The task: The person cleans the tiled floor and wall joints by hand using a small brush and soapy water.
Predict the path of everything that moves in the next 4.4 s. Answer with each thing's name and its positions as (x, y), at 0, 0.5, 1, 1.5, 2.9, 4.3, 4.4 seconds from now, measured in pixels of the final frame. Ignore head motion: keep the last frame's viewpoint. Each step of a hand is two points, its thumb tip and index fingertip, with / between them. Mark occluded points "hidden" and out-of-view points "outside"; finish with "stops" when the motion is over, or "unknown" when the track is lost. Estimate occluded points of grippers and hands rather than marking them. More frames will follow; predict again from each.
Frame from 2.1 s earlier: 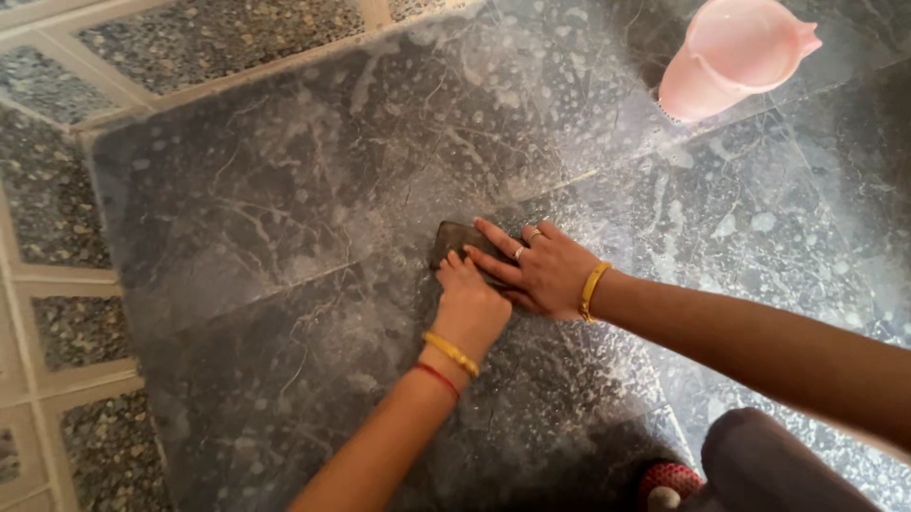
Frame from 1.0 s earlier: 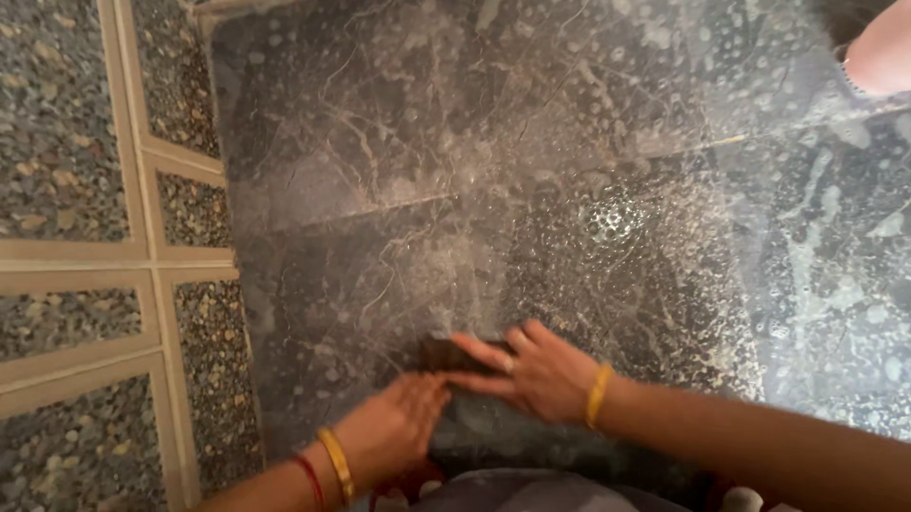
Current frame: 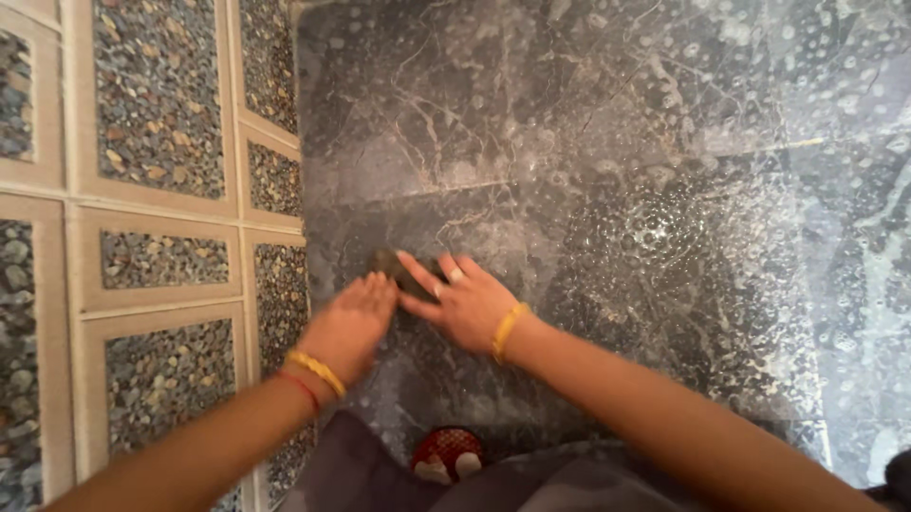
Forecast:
small dark rectangular scrub brush: (406, 276) (370, 300) (395, 349) (456, 342) (584, 312) (792, 408) (793, 341)
left hand: (362, 328)/(384, 286) (351, 324)/(348, 288) (379, 387)/(374, 348) (433, 363)/(429, 318) (554, 331)/(563, 287) (796, 436)/(792, 398) (790, 365)/(783, 329)
right hand: (444, 317)/(400, 293) (402, 339)/(364, 319) (433, 395)/(394, 378) (493, 388)/(446, 367) (605, 367)/(554, 324) (812, 461)/(809, 384) (808, 399)/(787, 377)

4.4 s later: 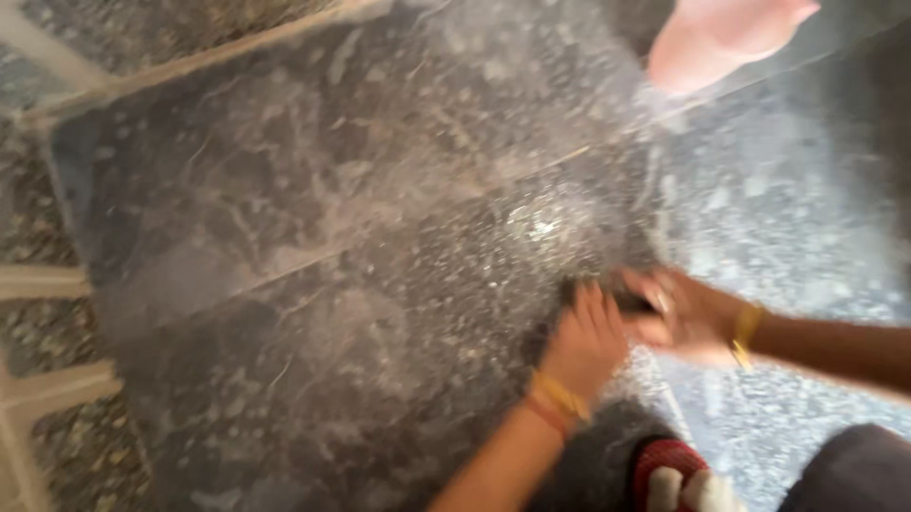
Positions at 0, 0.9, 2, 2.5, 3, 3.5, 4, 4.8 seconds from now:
small dark rectangular scrub brush: (612, 300) (647, 194) (493, 270) (432, 313) (372, 262) (304, 220) (275, 302) (196, 218)
left hand: (613, 322)/(601, 293) (653, 215)/(651, 189) (497, 298)/(489, 263) (442, 353)/(438, 319) (378, 304)/(375, 267) (306, 260)/(311, 226) (272, 352)/(280, 316) (206, 268)/(184, 204)
right hand: (636, 345)/(617, 331) (654, 259)/(648, 244) (520, 346)/(496, 284) (459, 385)/(441, 346) (410, 335)/(389, 288) (337, 296)/(317, 256) (327, 366)/(295, 335) (246, 260)/(196, 231)

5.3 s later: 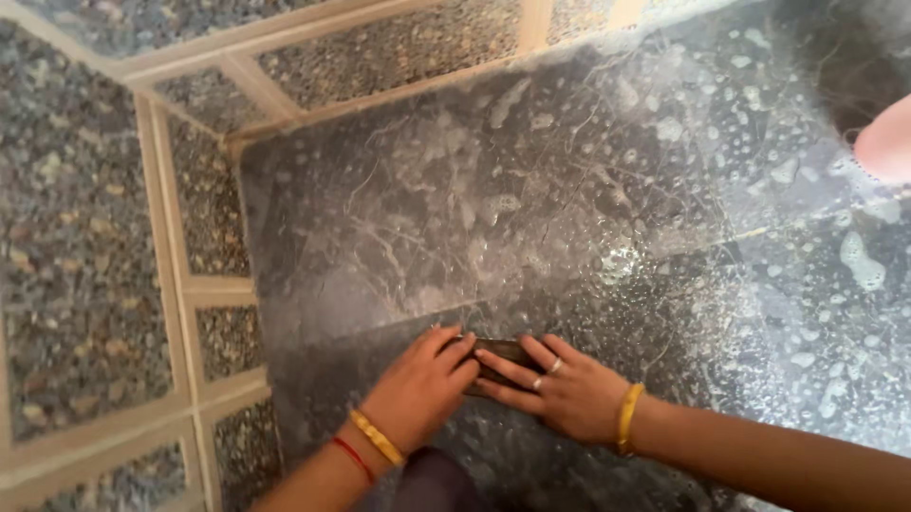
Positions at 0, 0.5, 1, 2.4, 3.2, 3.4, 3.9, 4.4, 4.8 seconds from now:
small dark rectangular scrub brush: (492, 360) (438, 259) (381, 258) (333, 280) (459, 301) (537, 328) (580, 243) (650, 147) (713, 276)
left hand: (458, 386)/(473, 357) (422, 269)/(429, 243) (366, 248)/(370, 244) (319, 285)/(320, 287) (445, 313)/(436, 307) (529, 340)/(519, 312) (581, 305)/(562, 246) (653, 197)/(666, 145) (726, 320)/(722, 304)
right hand: (538, 405)/(479, 373) (476, 297)/(427, 258) (403, 288)/(372, 259) (353, 320)/(334, 308) (479, 339)/(450, 320) (567, 365)/(546, 346) (598, 298)/(580, 250) (677, 189)/(671, 160) (730, 276)/(734, 257)

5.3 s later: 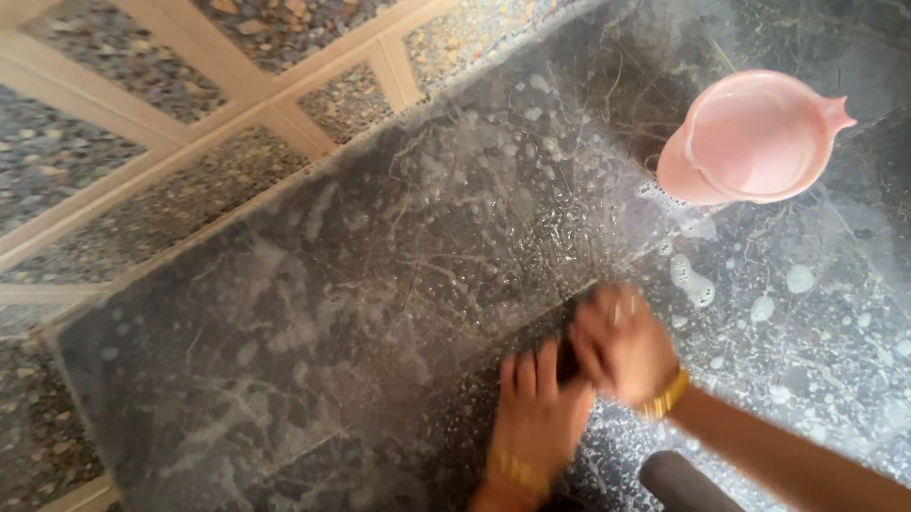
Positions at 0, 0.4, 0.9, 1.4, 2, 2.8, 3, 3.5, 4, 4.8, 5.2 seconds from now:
small dark rectangular scrub brush: (564, 350) (524, 223) (481, 362) (454, 348) (390, 321) (389, 452) (359, 396) (349, 458) (217, 383) (147, 443) (267, 435)
left hand: (591, 395)/(589, 362) (553, 257)/(547, 241) (505, 398)/(507, 357) (479, 389)/(469, 349) (419, 355)/(396, 311) outside/(402, 437) (387, 449)/(374, 376) outside/(367, 448) (229, 424)/(226, 366) (135, 420)/(139, 412) (277, 464)/(262, 402)
right hand: (574, 340)/(580, 324) (534, 209)/(541, 198) (502, 400)/(490, 330) (473, 401)/(453, 322) (413, 367)/(379, 293) (414, 476)/(383, 412) (384, 429)/(357, 367) (390, 475)/(343, 429) (255, 406)/(216, 349) (134, 485)/(121, 433) (264, 473)/(237, 403)

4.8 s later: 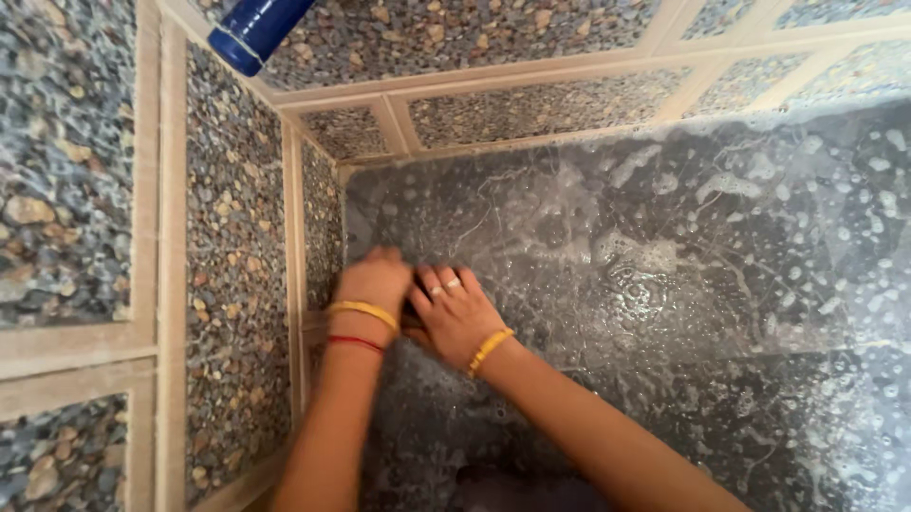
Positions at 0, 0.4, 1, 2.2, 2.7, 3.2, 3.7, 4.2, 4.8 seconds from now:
small dark rectangular scrub brush: (410, 304) (528, 348) (748, 351) (572, 257) (663, 268) (881, 334) outside outside outside
pink plastic mug: outside outside outside (702, 171) (828, 197) outside outside outside outside
left hand: (396, 282)/(396, 277) (507, 376)/(514, 319) (736, 393)/(725, 328) (595, 281)/(558, 234) (674, 300)/(653, 249) (830, 362)/(897, 319) outside outside outside
right hand: (407, 333)/(413, 286) (538, 377)/(538, 309) outside (673, 251)/(688, 194) (794, 265)/(825, 263) outside outside outside outside

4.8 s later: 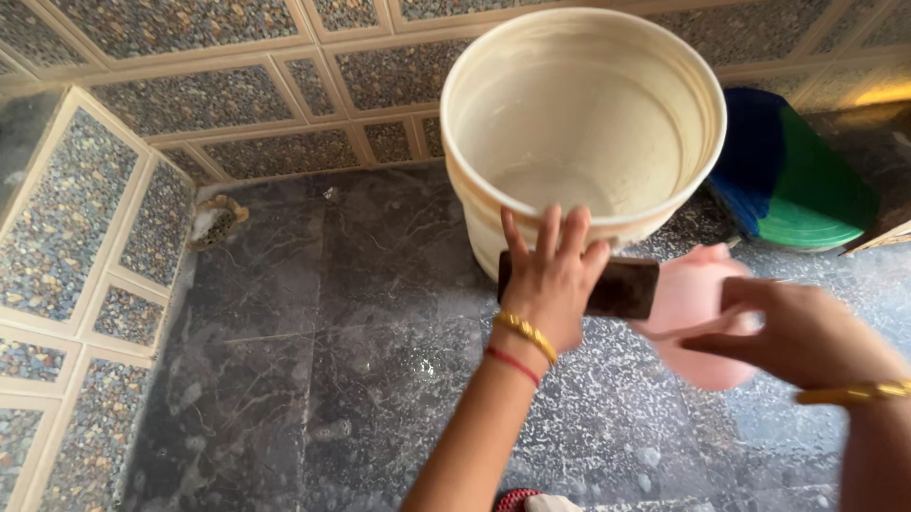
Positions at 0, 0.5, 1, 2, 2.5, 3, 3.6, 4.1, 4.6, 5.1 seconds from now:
small dark rectangular scrub brush: (581, 286) (608, 346) (616, 389) (605, 387) (600, 306) (599, 261) (597, 242) (547, 303) (509, 337) (451, 363)
pink plastic mug: (700, 320) (772, 171) (603, 236) (528, 207) (550, 144) (552, 130) (563, 120) (549, 126) (532, 99) (492, 103)
large white plastic bucket: (581, 142) (570, 160) (626, 189) (622, 184) (595, 133) (578, 115) (590, 122) (540, 168) stops
left hand: (570, 282)/(590, 250) (616, 329)/(612, 310) (627, 368)/(619, 344) (621, 366)/(613, 347) (610, 284)/(608, 266) (606, 234)/(602, 225) (608, 211)/(605, 200) (536, 301)/(536, 275) (516, 364)/(494, 302) (460, 392)/(431, 333)
right hand: (691, 352)/(722, 330) (698, 257)/(718, 209) (599, 278)/(589, 214) (538, 224)/(561, 210) (566, 164)/(585, 146) (568, 152)/(588, 134) (579, 147)/(602, 128) (568, 150)/(588, 129) (551, 123)/(574, 98) (514, 124)/(538, 105)

